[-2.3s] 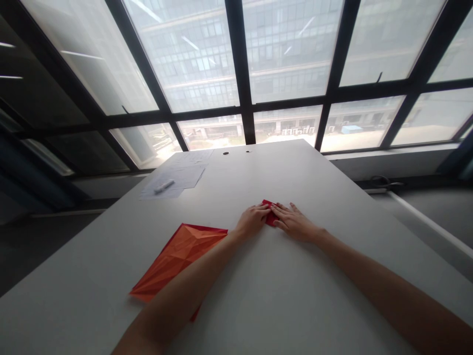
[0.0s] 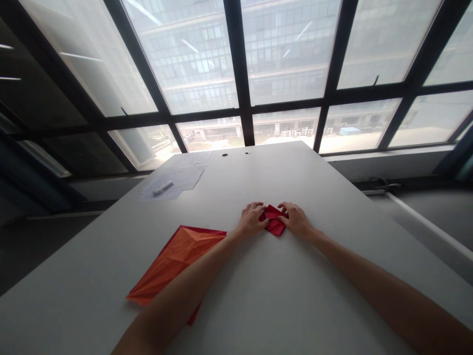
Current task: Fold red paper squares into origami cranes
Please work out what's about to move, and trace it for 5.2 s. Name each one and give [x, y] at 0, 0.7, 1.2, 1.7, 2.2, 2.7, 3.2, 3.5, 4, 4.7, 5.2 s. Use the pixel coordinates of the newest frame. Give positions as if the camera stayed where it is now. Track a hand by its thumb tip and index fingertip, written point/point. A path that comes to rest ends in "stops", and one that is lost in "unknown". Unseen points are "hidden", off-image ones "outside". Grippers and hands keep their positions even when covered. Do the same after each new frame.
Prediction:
left hand: [268, 219]/[269, 208] [268, 216]/[272, 207] [268, 211]/[266, 197] [269, 213]/[272, 213] [273, 224]/[279, 219] [276, 223]/[276, 222] [269, 216]/[274, 209] [274, 221]/[280, 215] [280, 230]/[283, 212] [274, 221]/[273, 209] [268, 218]/[273, 213]
right hand: [281, 216]/[278, 209] [280, 216]/[276, 206] [278, 210]/[278, 212] [279, 211]/[277, 214] [281, 220]/[278, 221] [278, 221]/[275, 222] [281, 214]/[280, 216] [281, 215]/[281, 216] [290, 207]/[285, 207] [284, 211]/[283, 205] [284, 211]/[280, 207]

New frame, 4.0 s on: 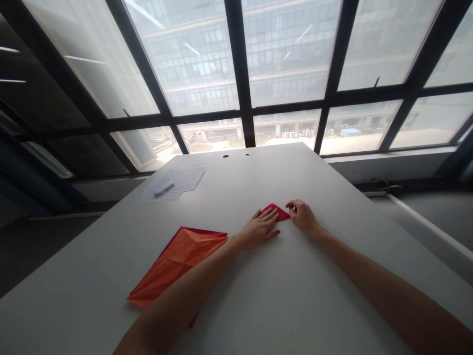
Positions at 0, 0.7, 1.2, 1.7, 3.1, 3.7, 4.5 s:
left hand: [280, 232]/[284, 214] [275, 222]/[274, 210] [269, 219]/[274, 214] [269, 220]/[273, 207] [270, 218]/[274, 214] [280, 228]/[279, 211] [274, 221]/[278, 211]
right hand: [290, 208]/[285, 208] [285, 212]/[283, 206] [284, 213]/[280, 208] [283, 213]/[279, 211] [283, 216]/[280, 218] [290, 206]/[287, 206] [282, 214]/[277, 206]

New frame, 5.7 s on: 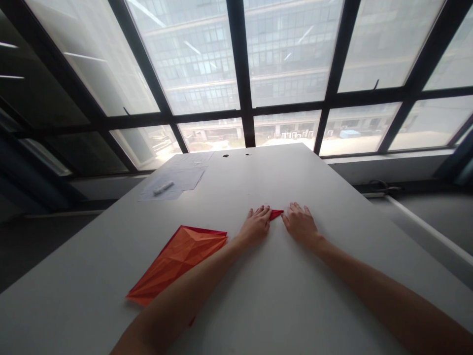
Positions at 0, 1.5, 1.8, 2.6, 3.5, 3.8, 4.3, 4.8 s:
right hand: [282, 216]/[283, 208] [277, 221]/[275, 210] [278, 219]/[274, 207] [277, 220]/[274, 209] [273, 223]/[272, 209] [277, 216]/[277, 207] [276, 218]/[272, 212] [275, 218]/[270, 215]

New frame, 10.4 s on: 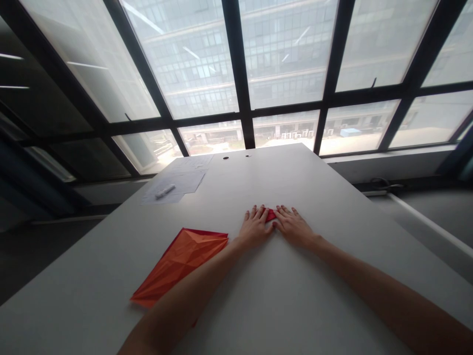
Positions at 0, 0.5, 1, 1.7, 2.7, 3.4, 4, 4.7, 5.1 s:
left hand: [275, 224]/[269, 208] [275, 224]/[269, 208] [270, 219]/[268, 208] [266, 218]/[269, 210] [271, 218]/[269, 219] [272, 221]/[275, 212] [269, 212]/[273, 213] [278, 219]/[273, 207] [279, 225]/[273, 206]
right hand: [275, 223]/[273, 211] [275, 222]/[275, 209] [279, 218]/[274, 214] [280, 218]/[279, 221] [279, 215]/[275, 211] [282, 214]/[278, 213] [282, 209]/[277, 209] [283, 207]/[282, 199] [282, 208]/[281, 206]

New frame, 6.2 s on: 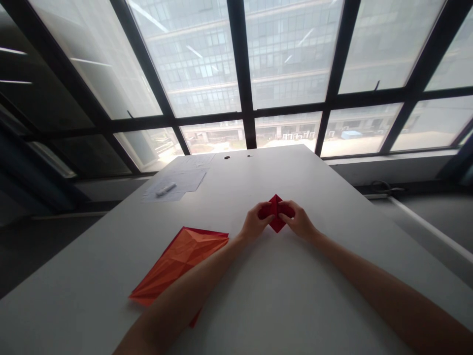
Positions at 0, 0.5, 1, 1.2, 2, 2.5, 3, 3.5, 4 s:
right hand: [280, 214]/[278, 204] [281, 214]/[280, 199] [280, 214]/[277, 200] [278, 214]/[276, 207] [279, 214]/[278, 199] [277, 220]/[281, 193] [283, 216]/[281, 193] [284, 214]/[282, 194] [284, 210]/[285, 213]

